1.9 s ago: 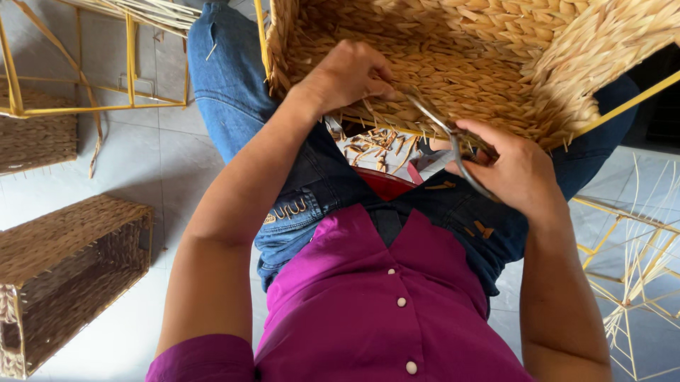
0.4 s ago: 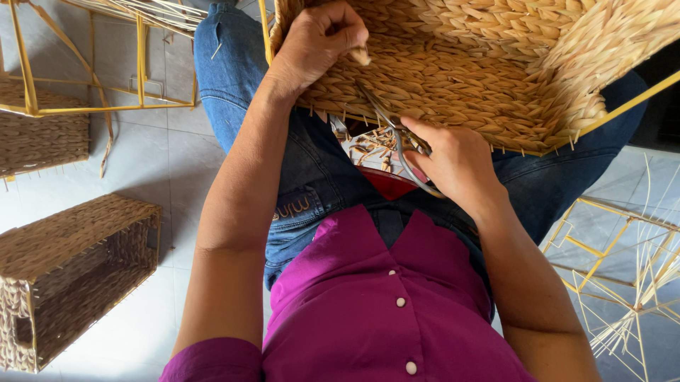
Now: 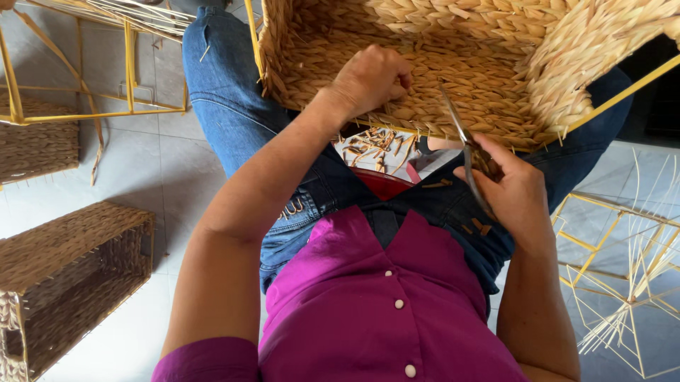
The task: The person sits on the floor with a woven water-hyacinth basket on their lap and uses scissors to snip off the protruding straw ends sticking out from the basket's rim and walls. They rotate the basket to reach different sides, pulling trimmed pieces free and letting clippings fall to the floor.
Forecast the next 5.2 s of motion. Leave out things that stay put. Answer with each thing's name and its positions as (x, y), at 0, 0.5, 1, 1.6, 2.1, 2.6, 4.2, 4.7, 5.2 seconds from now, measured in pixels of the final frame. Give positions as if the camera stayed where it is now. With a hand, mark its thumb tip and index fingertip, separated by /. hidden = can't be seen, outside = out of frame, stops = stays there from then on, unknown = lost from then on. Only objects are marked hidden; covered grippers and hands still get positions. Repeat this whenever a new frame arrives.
woven water-hyacinth basket with yellow rim: (446, 58) (448, 61) (445, 64) (448, 66) (447, 63) (445, 56) hidden hidden (479, 80)
metal scissors: (465, 140) (409, 115) (436, 136) (406, 150) (438, 138) (453, 138) (591, 188) (542, 199) (503, 193)
short straw clipping: hidden hidden hidden (366, 104) (357, 181) (348, 213) stops
left hand: (404, 84)/(405, 76) (377, 54)/(373, 52) (343, 69)/(340, 67) (369, 90)/(363, 83) (332, 179)/(333, 163) (334, 68)/(332, 37) unknown
right hand: (457, 170)/(478, 134) (420, 147)/(420, 106) (433, 171)/(446, 125) (419, 182)/(412, 139) (436, 170)/(450, 127) (451, 170)/(468, 128) (562, 197)/(578, 170) (518, 222)/(557, 188) (487, 230)/(516, 184)

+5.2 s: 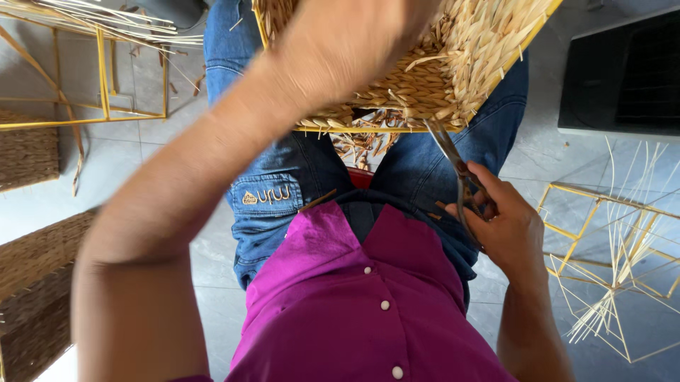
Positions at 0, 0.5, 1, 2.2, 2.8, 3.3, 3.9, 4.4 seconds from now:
woven water-hyacinth basket with yellow rim: (425, 62) (391, 50) (397, 57) (385, 54) (389, 51) (391, 54) (388, 50) (380, 59)
metal scissors: (462, 173) (436, 142) (447, 162) (472, 159) (458, 119) (449, 100) (450, 102) (490, 171)
left hand: (409, 52)/(412, 39) (408, 93)/(402, 86) (401, 57)/(397, 58) (431, 83)/(429, 69) (442, 72)/(434, 69) (436, 69)/(428, 71) (436, 56)/(431, 59) (438, 102)/(435, 96)
right hand: (449, 211)/(474, 164) (439, 178)/(446, 138) (454, 194)/(458, 154) (469, 208)/(485, 158) (458, 161)/(471, 116) (471, 133)/(477, 119) (467, 137)/(472, 111) (486, 212)/(504, 167)

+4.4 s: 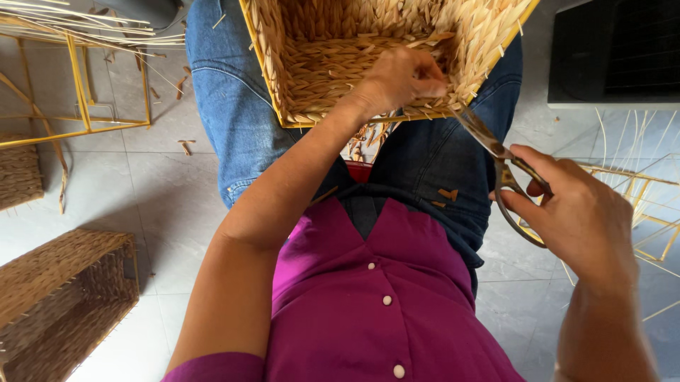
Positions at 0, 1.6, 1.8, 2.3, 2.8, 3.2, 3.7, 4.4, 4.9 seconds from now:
metal scissors: (499, 155) (465, 143) (449, 126) (460, 115) (453, 93) (455, 94) (431, 110) (421, 111) (395, 97)
long pale straw end: (433, 39) (433, 39) (439, 42) (440, 43) (432, 40) (406, 16) hidden hidden hidden
right hand: (498, 196)/(513, 149) (455, 196)/(481, 135) (440, 182)/(468, 125) (474, 137)/(457, 130) (454, 99)/(441, 110) (443, 105)/(439, 103) (419, 159)/(447, 107) (417, 155)/(439, 109) (397, 128)/(411, 90)

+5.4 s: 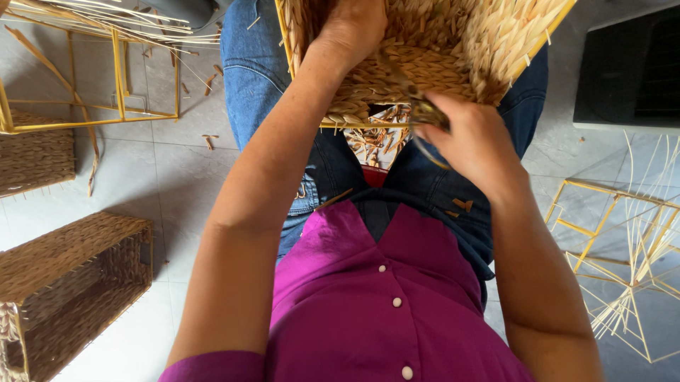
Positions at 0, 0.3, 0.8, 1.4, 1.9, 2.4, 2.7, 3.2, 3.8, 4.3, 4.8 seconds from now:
metal scissors: (414, 100) (441, 120) (426, 119) (403, 110) (436, 124) (419, 108) (393, 94) (374, 91) (429, 101) (403, 97) (392, 97)
left hand: (380, 10)/(384, 5) (357, 57)/(365, 53) (350, 72)/(351, 71) (364, 54)/(368, 43) (369, 85)/(371, 74) (352, 34)/(353, 31) (352, 33)/(351, 27) (352, 31)/(354, 23) (356, 38)/(357, 34) (352, 46)/(356, 35) (358, 33)/(358, 29)
right hand: (418, 131)/(428, 98) (437, 165)/(455, 115) (432, 155)/(440, 109) (410, 137)/(414, 100) (440, 170)/(453, 120) (429, 149)/(437, 102) (405, 122)/(404, 85) (381, 115)/(384, 79) (438, 130)/(444, 96) (414, 126)/(416, 88) (396, 121)/(402, 91)

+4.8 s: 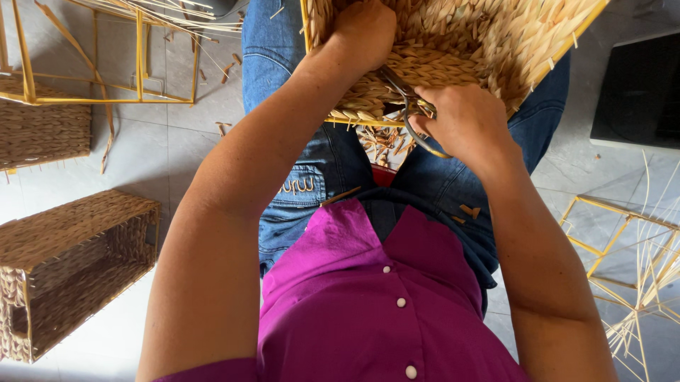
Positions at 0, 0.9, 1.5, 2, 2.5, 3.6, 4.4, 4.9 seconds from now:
woven water-hyacinth basket with yellow rim: (438, 51) (434, 52) (437, 51) (430, 48) hidden outside outside (439, 17)
metal scissors: (408, 98) (409, 99) (384, 90) (475, 107) (478, 125) (558, 115) (605, 117) (677, 21)
left hand: (378, 31)/(379, 28) (373, 32)/(374, 29) (376, 32)/(377, 28) (326, 28)/(329, 11) unknown
right hand: (410, 122)/(419, 92) (419, 124)/(422, 87) (389, 109)/(393, 78) (460, 134)/(477, 97) (452, 145)/(472, 107) (519, 130)/(556, 94) (567, 123)/(608, 90) (678, 26)/(679, 11)

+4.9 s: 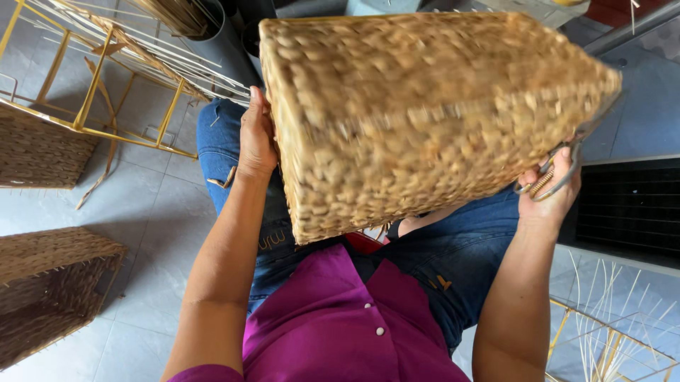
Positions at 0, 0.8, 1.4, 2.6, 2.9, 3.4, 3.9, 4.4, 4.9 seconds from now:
woven water-hyacinth basket with yellow rim: (420, 122) (417, 132) (427, 125) (416, 147) (414, 145) (413, 143) (413, 140) (417, 146) (417, 147)
metal scissors: (568, 151) (604, 155) (539, 201) (385, 196) (361, 182) (359, 181) (409, 173) (427, 190) (388, 179)
left hand: (252, 88)/(283, 85) (272, 106)/(283, 70) (285, 106)/(279, 64) (332, 167)/(325, 161) (316, 166)/(317, 154) (314, 154)/(315, 148) (327, 127)/(331, 119) (364, 164)/(363, 159) (362, 153)/(355, 150)
right hand: (569, 153)/(569, 146) (556, 200)/(570, 178) (525, 200)/(541, 193) (393, 221)/(390, 188) (367, 206)/(366, 175) (365, 205)/(364, 174) (408, 201)/(413, 169) (432, 219)/(436, 186) (402, 197)/(397, 173)

